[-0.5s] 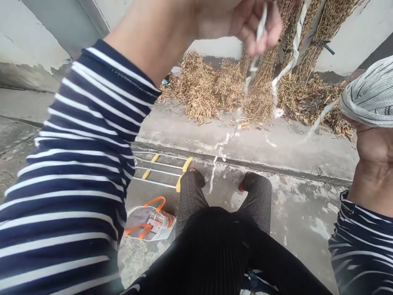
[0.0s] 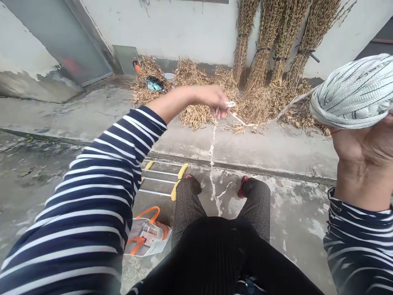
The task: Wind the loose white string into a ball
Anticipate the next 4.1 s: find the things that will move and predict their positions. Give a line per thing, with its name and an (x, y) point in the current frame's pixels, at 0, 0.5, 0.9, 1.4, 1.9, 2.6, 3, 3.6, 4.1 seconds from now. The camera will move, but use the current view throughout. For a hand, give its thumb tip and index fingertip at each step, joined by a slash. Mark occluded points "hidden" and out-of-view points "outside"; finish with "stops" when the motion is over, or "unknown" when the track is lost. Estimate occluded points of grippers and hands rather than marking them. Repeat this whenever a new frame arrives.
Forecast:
ball of white string: (352, 93) (266, 140) (250, 166) (248, 173) (246, 173) (246, 173) (248, 170) (253, 157) (246, 164)
left hand: (225, 111)/(225, 116) (233, 147)/(237, 143) (242, 161)/(244, 155) (238, 156)/(235, 163) (232, 150)/(230, 155) (226, 154)/(226, 158) (224, 155)/(227, 153) (229, 164)/(224, 164) (227, 140)/(226, 142)
right hand: (388, 97)/(372, 84) (273, 144)/(266, 128) (257, 168)/(249, 149) (255, 177)/(247, 155) (249, 180)/(242, 160) (249, 181)/(241, 164) (251, 179)/(243, 165) (255, 166)/(253, 150) (246, 173)/(242, 155)

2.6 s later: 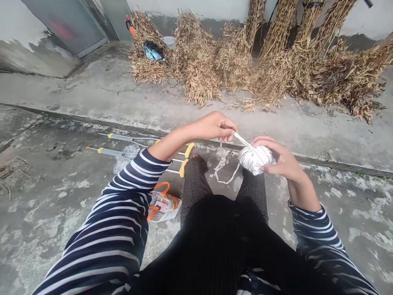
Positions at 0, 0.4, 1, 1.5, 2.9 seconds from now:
ball of white string: (256, 159) (259, 157) (266, 141) (257, 150) (302, 131)
left hand: (234, 137)/(234, 141) (231, 138)/(235, 136) (237, 150)/(231, 149) (236, 120)/(234, 122) (243, 151)/(245, 149)
right hand: (259, 169)/(251, 150) (261, 167)/(253, 151) (267, 152)/(266, 133) (256, 159)/(253, 139) (311, 134)/(298, 110)

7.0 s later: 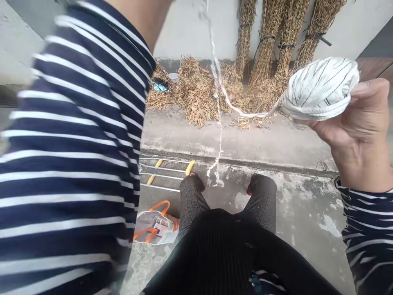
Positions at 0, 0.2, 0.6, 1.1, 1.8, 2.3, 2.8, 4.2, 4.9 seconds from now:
ball of white string: (319, 89) (301, 91) (271, 94) (240, 97) (232, 103) (246, 97) (239, 92) (261, 134) (250, 146)

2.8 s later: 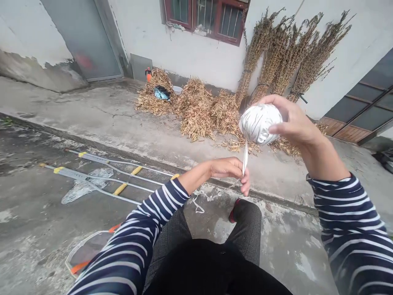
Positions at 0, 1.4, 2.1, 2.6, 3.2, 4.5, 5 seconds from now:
ball of white string: (260, 124) (267, 161) (256, 170) (253, 172) (251, 175) (258, 170) (253, 176)
left hand: (248, 180)/(241, 183) (245, 141)/(248, 141) (232, 144)/(234, 146) (231, 148)/(223, 153) (226, 158)/(221, 160) (227, 162)/(227, 161) (230, 157)/(223, 160)
right hand: (263, 130)/(257, 107) (280, 166)/(259, 134) (260, 179)/(249, 154) (258, 182)/(244, 161) (256, 183)/(242, 163) (263, 180)/(260, 157) (259, 189)/(253, 160)

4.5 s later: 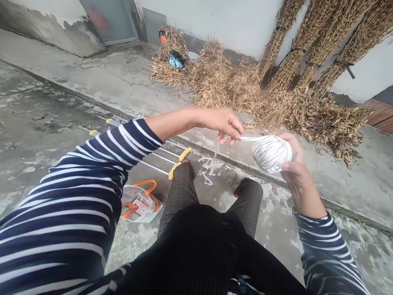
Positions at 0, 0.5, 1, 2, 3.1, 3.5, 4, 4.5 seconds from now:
ball of white string: (272, 153) (265, 159) (280, 145) (301, 122) (303, 102) (298, 128) (278, 131) (284, 141)
left hand: (238, 141)/(238, 140) (243, 136)/(234, 138) (257, 150)/(251, 153) (243, 145)/(243, 145) (251, 149)/(249, 152) (236, 152)/(232, 154) (254, 143)/(252, 149) (238, 153)/(234, 156)
right hand: (277, 165)/(277, 139) (270, 174)/(269, 142) (282, 157)/(279, 128) (308, 130)/(302, 102) (306, 107)/(310, 86) (313, 131)/(301, 110) (283, 133)/(278, 118) (287, 153)/(286, 124)

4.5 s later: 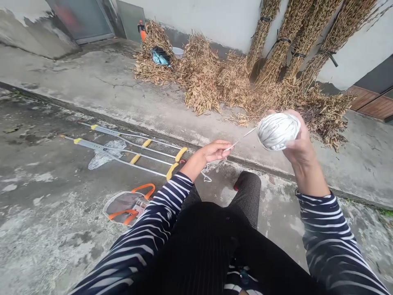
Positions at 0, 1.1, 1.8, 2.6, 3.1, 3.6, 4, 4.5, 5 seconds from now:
ball of white string: (278, 131) (255, 131) (252, 130) (241, 144) (269, 134) (273, 160) (264, 168) (258, 170) (256, 155)
left hand: (235, 147)/(231, 150) (245, 158)/(243, 164) (243, 152)/(242, 157) (236, 150)/(235, 156) (219, 155)/(215, 159) (221, 95)/(212, 101) (246, 158)/(250, 150) (236, 159)/(234, 164) (238, 174)/(237, 174)
right hand: (282, 142)/(279, 115) (246, 143)/(254, 124) (244, 145)/(251, 125) (237, 151)/(241, 134) (267, 143)/(265, 127) (274, 169)/(263, 153) (265, 171)/(254, 161) (258, 172)/(253, 162) (254, 163)/(255, 148)

